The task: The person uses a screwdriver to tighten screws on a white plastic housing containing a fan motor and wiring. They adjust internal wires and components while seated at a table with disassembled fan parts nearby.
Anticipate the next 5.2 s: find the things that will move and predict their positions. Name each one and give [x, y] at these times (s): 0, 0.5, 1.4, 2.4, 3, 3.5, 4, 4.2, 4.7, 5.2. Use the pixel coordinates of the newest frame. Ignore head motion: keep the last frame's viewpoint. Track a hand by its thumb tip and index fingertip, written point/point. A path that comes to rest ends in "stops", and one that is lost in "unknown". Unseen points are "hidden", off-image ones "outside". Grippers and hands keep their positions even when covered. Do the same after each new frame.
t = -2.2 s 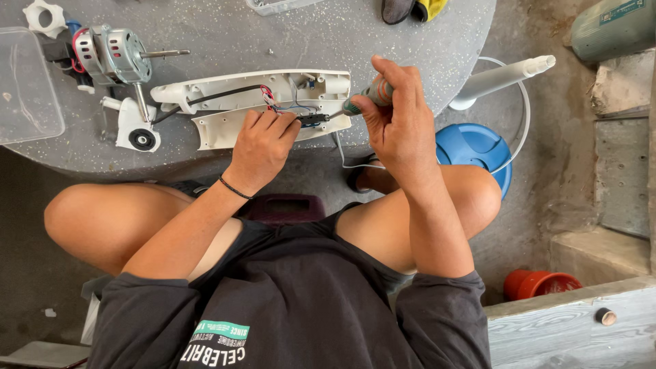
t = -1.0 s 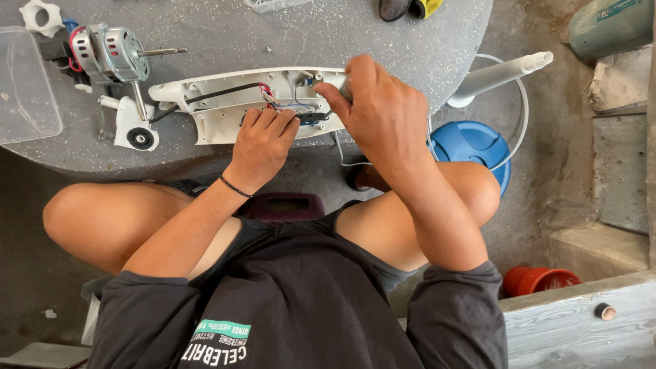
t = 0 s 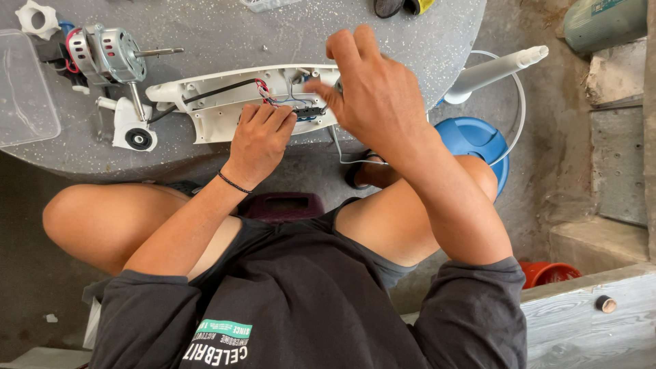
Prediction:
green-handled screwdriver: [337, 88] [336, 89] [334, 90] [335, 93] [341, 91] [339, 85] [355, 89] [348, 89] [404, 53] [378, 62]
left hand: [288, 124]/[292, 115] [288, 125]/[291, 114] [287, 124]/[290, 113] [289, 125]/[292, 114] [288, 124]/[292, 113] [287, 123]/[290, 113] [307, 128]/[293, 99] [300, 117]/[291, 108] [239, 36]/[235, 27] [249, 50]/[247, 32]
right hand: [314, 85]/[340, 57] [317, 92]/[332, 56] [317, 89]/[349, 73] [339, 94]/[338, 61] [316, 91]/[347, 52] [344, 85]/[352, 61] [381, 83]/[403, 55] [377, 84]/[397, 57] [436, 54]/[448, 48] [397, 86]/[405, 65]

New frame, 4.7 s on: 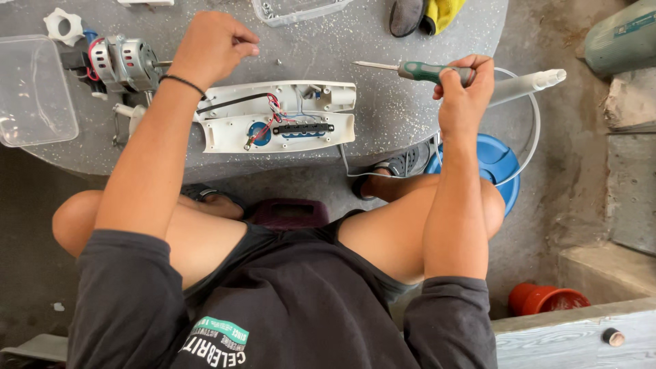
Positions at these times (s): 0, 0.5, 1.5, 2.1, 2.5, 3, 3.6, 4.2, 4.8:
green-handled screwdriver: [415, 70] [389, 78] [381, 84] stops
black push-button switch block: [303, 128] [303, 128] [301, 130] [305, 134] [309, 126] [298, 136] [291, 137] [299, 138] [311, 132]
left hand: [255, 49]/[252, 40] [264, 62]/[263, 45] [278, 144]/[273, 135] [280, 139]/[275, 138] [285, 138]/[282, 134] [288, 143]/[292, 134] [276, 136]/[281, 128] [283, 150]/[284, 132] [278, 145]/[276, 132]
right hand: [447, 71]/[460, 66] [408, 101]/[416, 81] [322, 140]/[327, 120] [325, 140]/[329, 123] [324, 131]/[331, 117] [302, 142]/[314, 129] [327, 129]/[321, 122] [319, 143]/[318, 123] [329, 123]/[326, 110]

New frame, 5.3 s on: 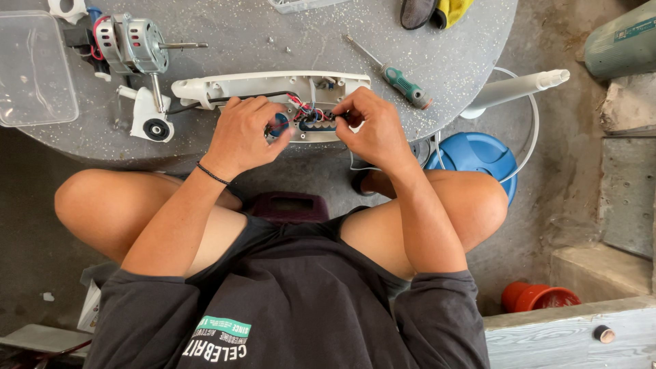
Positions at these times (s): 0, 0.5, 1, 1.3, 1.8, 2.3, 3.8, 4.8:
white housing cover with blue dial: [295, 127] [294, 128] [292, 128] [291, 128] [291, 126] [278, 121] [287, 126] [289, 124]
black push-button switch block: [321, 120] [320, 123] [319, 123] [318, 124] [314, 124] [306, 121] [313, 124] [315, 125]
left hand: [290, 134]/[282, 119] [289, 151]/[290, 119] [288, 149]/[283, 114] [288, 149]/[278, 115] [288, 148]/[283, 128] [273, 147]/[271, 134] [278, 150]/[278, 124] [280, 142]/[283, 129]
right hand: [338, 120]/[337, 111] [341, 126]/[334, 114] [342, 126]/[332, 116] [342, 126]/[331, 114] [335, 126]/[332, 116] [326, 125]/[324, 116] [343, 121]/[344, 112] [344, 118]/[341, 114]

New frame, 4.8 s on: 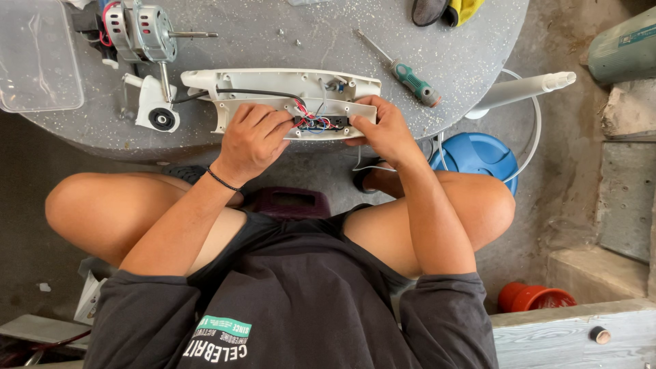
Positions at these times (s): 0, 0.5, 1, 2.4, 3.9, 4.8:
white housing cover with blue dial: [296, 120] [298, 121] [299, 122] [302, 135] [304, 145] [306, 144]
left hand: [287, 138]/[291, 125] [291, 137]/[292, 126] [282, 132]/[274, 113] [294, 134]/[291, 124] [298, 149]/[302, 142] [296, 149]/[300, 136]
right hand: [351, 116]/[348, 111] [337, 120]/[344, 114] [337, 122]/[345, 113] [343, 137]/[346, 113] [361, 130]/[336, 115] [350, 129]/[339, 115]

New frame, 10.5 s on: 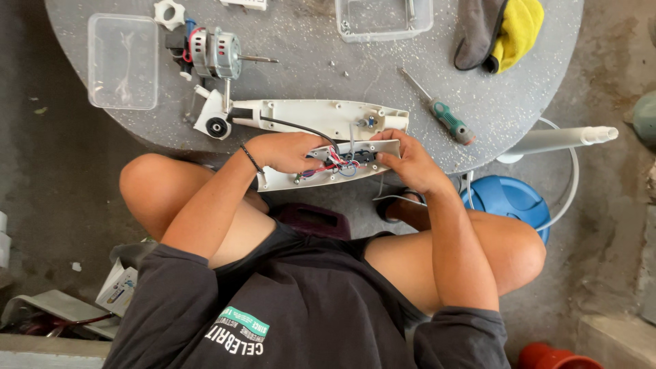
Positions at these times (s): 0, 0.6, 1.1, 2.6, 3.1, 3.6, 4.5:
left hand: [320, 168]/[334, 152] [319, 167]/[332, 154] [316, 173]/[328, 163] [316, 166]/[327, 151] [320, 165]/[330, 148] [310, 186]/[321, 135] [314, 182]/[328, 137]
right hand: [377, 158]/[372, 143] [376, 160]/[370, 147] [374, 164]/[367, 149] [387, 164]/[394, 140] [362, 173]/[360, 155] [360, 162]/[360, 147] [358, 177]/[352, 150]

